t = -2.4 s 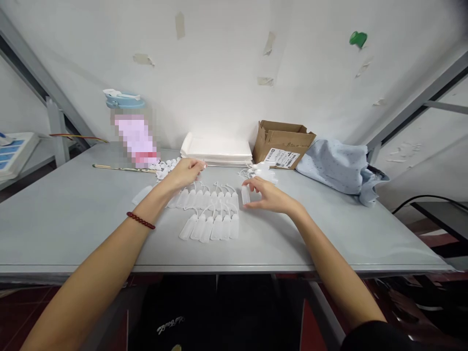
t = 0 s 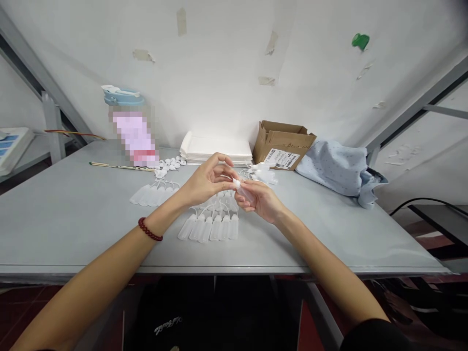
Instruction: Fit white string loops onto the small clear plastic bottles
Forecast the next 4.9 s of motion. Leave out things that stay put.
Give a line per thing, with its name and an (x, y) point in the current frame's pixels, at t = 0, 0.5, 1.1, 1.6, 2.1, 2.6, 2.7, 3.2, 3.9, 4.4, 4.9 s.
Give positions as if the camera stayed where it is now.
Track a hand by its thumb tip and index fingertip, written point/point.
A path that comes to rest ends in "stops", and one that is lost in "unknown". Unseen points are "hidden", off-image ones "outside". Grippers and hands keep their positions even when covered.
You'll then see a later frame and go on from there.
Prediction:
white string loop fitting: (237, 183) (238, 182) (241, 189) (239, 190) (240, 194) (238, 188) (238, 190) (240, 188) (239, 186) (237, 182) (236, 182)
left hand: (237, 186)/(233, 168) (238, 187)/(232, 193) (240, 190)/(235, 198) (241, 192)/(238, 197) (241, 196)/(237, 200) (241, 188)/(237, 193) (241, 189)/(236, 196) (241, 191)/(238, 193) (240, 186)/(231, 196) (236, 181)/(231, 187) (235, 182)/(230, 192)
right hand: (240, 183)/(239, 189) (239, 183)/(239, 190) (241, 194)/(241, 192) (241, 197)/(242, 188) (241, 200)/(242, 197) (240, 190)/(244, 199) (240, 189)/(244, 199) (242, 185)/(246, 197) (242, 182)/(243, 194) (241, 182)/(241, 191) (241, 186)/(235, 185)

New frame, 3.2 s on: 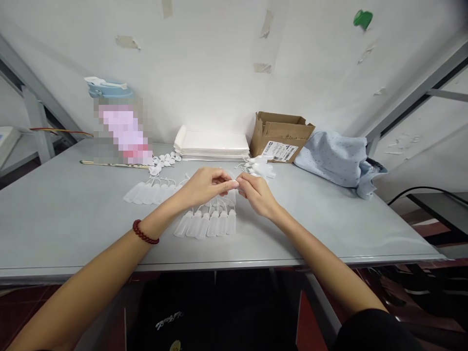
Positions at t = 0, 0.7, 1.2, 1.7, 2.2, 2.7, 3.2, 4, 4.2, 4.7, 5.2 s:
small clear plastic bottle: (240, 185) (239, 184) (237, 181) (238, 180) (239, 183) (261, 169) (262, 172) hidden hidden hidden hidden
white string loop fitting: (236, 182) (235, 180) (233, 177) (232, 177) (232, 180) (252, 168) (253, 169) hidden hidden hidden hidden
left hand: (238, 186)/(235, 188) (236, 180)/(227, 191) (232, 175)/(227, 182) (231, 176)/(226, 187) (232, 179)/(229, 185) (192, 152)/(184, 139) (180, 149)/(174, 140) (175, 162)/(177, 162) (178, 164)/(179, 165) (181, 167)/(184, 168) (183, 166)/(185, 167)
right hand: (238, 179)/(243, 191) (238, 176)/(239, 188) (237, 176)/(237, 186) (237, 180)/(231, 180) (237, 173)/(240, 189) (263, 168)/(263, 165) (262, 176)/(262, 172) (236, 188)/(236, 188) (235, 191)/(233, 188) (236, 202)/(228, 189) (236, 205)/(228, 188)

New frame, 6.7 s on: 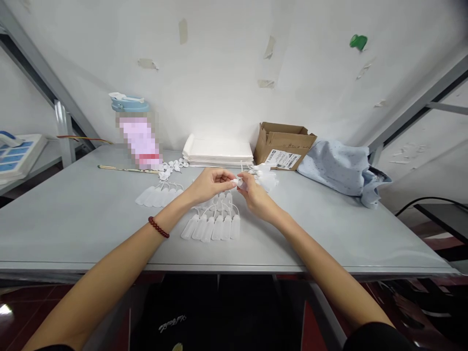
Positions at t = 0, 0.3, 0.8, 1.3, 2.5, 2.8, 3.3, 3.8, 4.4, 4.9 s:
small clear plastic bottle: (242, 184) (242, 185) (242, 185) (239, 188) (243, 188) (243, 184) (251, 183) (251, 180) (254, 181) (262, 183)
left hand: (238, 184)/(237, 182) (239, 187)/(237, 187) (239, 186)/(240, 187) (238, 191)/(236, 190) (237, 183)/(236, 191) (233, 178)/(228, 189) (235, 178)/(232, 188) (238, 180)/(235, 184) (239, 186)/(236, 191) (191, 160)/(191, 155)
right hand: (240, 190)/(235, 175) (244, 192)/(233, 178) (241, 195)/(234, 179) (239, 196)/(233, 180) (238, 192)/(241, 182) (239, 188)/(241, 180) (246, 180)/(243, 183) (249, 176)/(245, 177) (250, 179)/(250, 185) (265, 187)/(265, 184)

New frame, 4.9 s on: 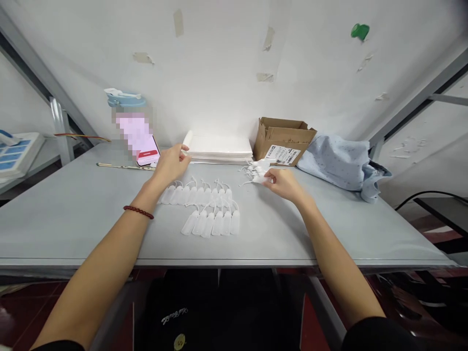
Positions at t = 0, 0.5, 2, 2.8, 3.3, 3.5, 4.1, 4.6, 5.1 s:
small clear plastic bottle: (235, 222) (235, 222) (250, 188) (246, 181) (245, 183) (244, 184) stops
white string loop fitting: hidden (174, 162) (192, 148) (238, 172) (238, 178) (238, 180) (237, 182) stops
left hand: (190, 157)/(190, 152) (171, 167)/(174, 163) (195, 143)/(192, 147) (242, 175)/(238, 171) (241, 181)/(240, 178) (241, 183)/(240, 183) (243, 180)/(233, 197) (239, 188)/(237, 192) (240, 187)/(235, 195)
right hand: (265, 183)/(265, 181) (265, 187)/(271, 188) (248, 200)/(244, 177) (241, 188)/(240, 175) (242, 189)/(239, 177) (243, 190)/(237, 179) (250, 189)/(236, 181) (242, 191)/(236, 181) (244, 188)/(236, 181)

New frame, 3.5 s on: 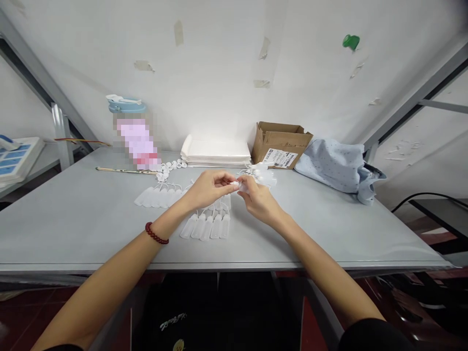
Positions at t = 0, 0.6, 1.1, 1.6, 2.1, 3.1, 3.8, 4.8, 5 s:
left hand: (240, 186)/(238, 186) (242, 183)/(232, 200) (237, 191)/(236, 194) (239, 190)/(233, 197) (238, 185)/(233, 198) (236, 188)/(228, 198) (230, 182)/(229, 192) (231, 177)/(226, 190) (233, 179)/(227, 192)

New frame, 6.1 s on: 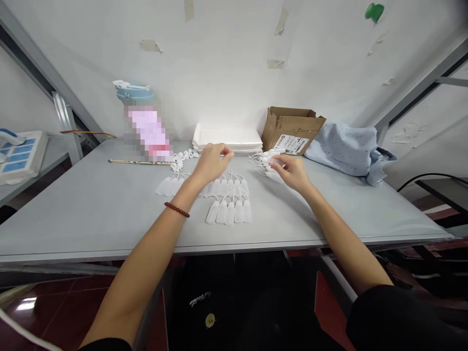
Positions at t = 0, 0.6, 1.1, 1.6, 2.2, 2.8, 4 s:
small clear plastic bottle: (277, 165) (280, 169) (281, 172) (278, 174) stops
left hand: (232, 154)/(232, 157) (183, 157)/(186, 155) (193, 157)/(192, 151) (190, 158)/(189, 160) (185, 159)/(184, 160) (184, 162)/(183, 161) (191, 160)/(190, 161)
right hand: (270, 162)/(269, 164) (274, 172)/(274, 170) (276, 173)/(277, 170) (272, 182)/(275, 171) (268, 179)/(272, 173) (255, 209)/(252, 193) (243, 227)/(250, 206)

